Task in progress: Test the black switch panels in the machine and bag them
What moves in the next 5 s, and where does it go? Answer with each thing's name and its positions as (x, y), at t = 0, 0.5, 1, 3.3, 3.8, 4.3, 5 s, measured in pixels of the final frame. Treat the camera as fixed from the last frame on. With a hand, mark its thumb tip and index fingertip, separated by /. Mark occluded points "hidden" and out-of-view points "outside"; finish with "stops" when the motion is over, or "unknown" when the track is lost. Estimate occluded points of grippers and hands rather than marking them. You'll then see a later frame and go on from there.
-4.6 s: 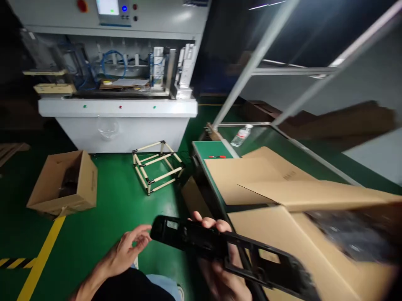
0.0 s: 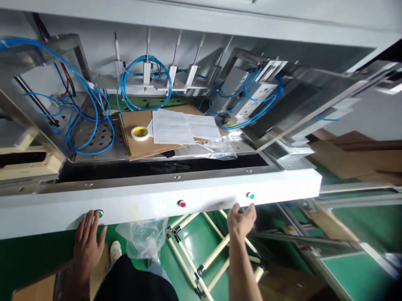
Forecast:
clear plastic bag: hidden hidden hidden (126, 273) (129, 266) (135, 266) (135, 241)
left hand: (105, 227)/(97, 213) (100, 224)/(95, 211) (119, 237)/(110, 230) (122, 264)/(121, 277) (124, 264)/(126, 277) (133, 257)/(132, 272) (120, 233)/(123, 264)
right hand: (234, 201)/(248, 198) (232, 197)/(237, 182) (173, 225)/(169, 218) (134, 221)/(137, 220) (135, 227)/(139, 224) unknown

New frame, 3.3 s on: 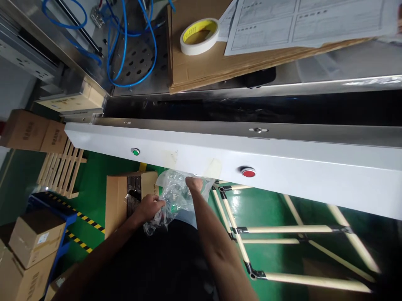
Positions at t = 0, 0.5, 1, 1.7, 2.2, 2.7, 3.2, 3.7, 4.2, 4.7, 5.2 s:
clear plastic bag: (166, 207) (169, 205) (166, 213) (156, 200) (146, 196) (148, 182) (137, 155) (147, 140) (139, 166) (134, 176) (115, 166)
left hand: (161, 202)/(158, 210) (161, 203)/(161, 213) (164, 206)/(163, 215) (141, 185)/(145, 210) (125, 181)/(139, 191) (115, 170)/(129, 188) (126, 173)/(131, 159) (138, 195)/(131, 177) (106, 182)/(102, 156) (105, 171)/(105, 176) (98, 171)/(115, 176)

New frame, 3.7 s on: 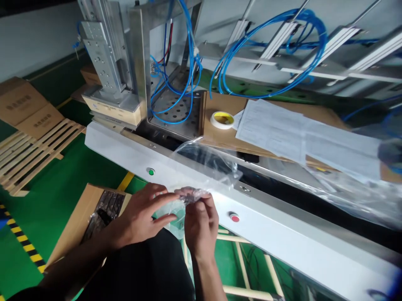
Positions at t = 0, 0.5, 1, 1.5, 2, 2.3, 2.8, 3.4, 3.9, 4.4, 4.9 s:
clear plastic bag: (200, 174) (188, 190) (182, 196) (168, 183) (178, 178) (181, 181) (163, 203) (158, 219) (170, 207) (171, 211) (165, 220)
left hand: (173, 211)/(180, 196) (161, 193)/(159, 171) (166, 185)/(156, 187) (157, 182)/(162, 190) (167, 199)/(172, 201) (153, 184)/(150, 169) (151, 171)/(154, 176) (155, 190)/(161, 191) (154, 190)/(160, 182) (158, 192)/(162, 194) (152, 188)/(153, 189)
right hand: (197, 198)/(191, 194) (208, 199)/(198, 193) (198, 194)/(194, 196) (175, 196)/(179, 196) (181, 192)/(176, 194) (196, 199)/(188, 204) (201, 195)/(192, 199) (195, 184)/(189, 188) (197, 191)/(193, 195) (188, 194)/(187, 199) (190, 212)/(187, 209)

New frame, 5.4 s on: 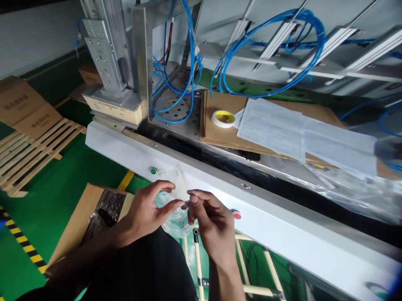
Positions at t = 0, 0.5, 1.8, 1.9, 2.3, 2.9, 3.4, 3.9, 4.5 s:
clear plastic bag: (175, 201) (177, 207) (171, 211) (179, 200) (173, 201) (179, 195) (177, 205) (174, 192) (177, 198)
left hand: (181, 201)/(175, 188) (182, 195)/(177, 196) (161, 178)/(164, 181) (158, 174)/(160, 176) (159, 174)/(161, 177) (169, 183)/(163, 182) (156, 176)/(149, 182) (146, 172)/(142, 175) (159, 184)/(153, 191)
right hand: (190, 193)/(185, 192) (192, 202)/(187, 198) (214, 213)/(206, 195) (230, 215)/(217, 188) (191, 196)/(182, 200) (202, 195)/(193, 197) (212, 201)/(207, 204) (229, 204)/(220, 198) (177, 196)/(169, 202)

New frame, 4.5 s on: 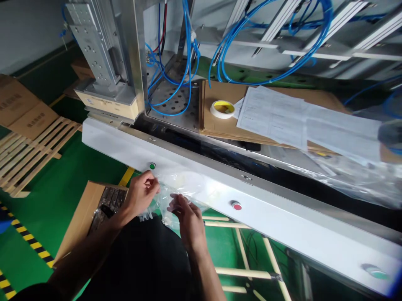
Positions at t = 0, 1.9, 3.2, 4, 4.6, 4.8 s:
clear plastic bag: (178, 194) (183, 204) (180, 176) (185, 179) (184, 180) (189, 187)
left hand: (159, 180)/(153, 188) (147, 172)/(140, 181) (150, 182)/(141, 188) (153, 189)/(141, 193) (172, 174)/(164, 159) (197, 170)/(188, 163)
right hand: (178, 192)/(170, 198) (207, 199)/(203, 196) (197, 210)/(193, 202) (185, 191)/(184, 196) (199, 191)/(200, 195) (199, 195)/(200, 198)

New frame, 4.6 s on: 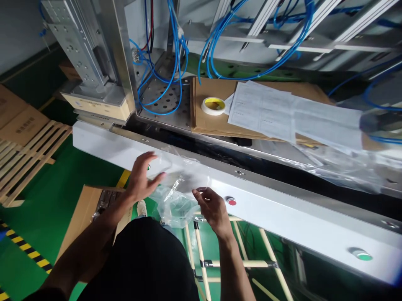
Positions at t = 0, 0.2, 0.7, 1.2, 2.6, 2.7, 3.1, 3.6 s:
clear plastic bag: (178, 179) (182, 185) (184, 183) (179, 179) (173, 190) (175, 187) (175, 193) (172, 195)
left hand: (165, 174)/(156, 159) (190, 168)/(180, 161) (171, 156)/(162, 163) (154, 153)/(148, 158) (145, 169)/(140, 172) (146, 168)/(141, 173) (144, 170)/(140, 175) (143, 171)/(140, 175)
right hand: (192, 188)/(194, 192) (192, 192)/(194, 195) (208, 209)/(207, 203) (217, 195)/(215, 193) (209, 183)/(204, 185) (207, 182)/(205, 181) (218, 184)/(213, 185) (204, 185)/(200, 186)

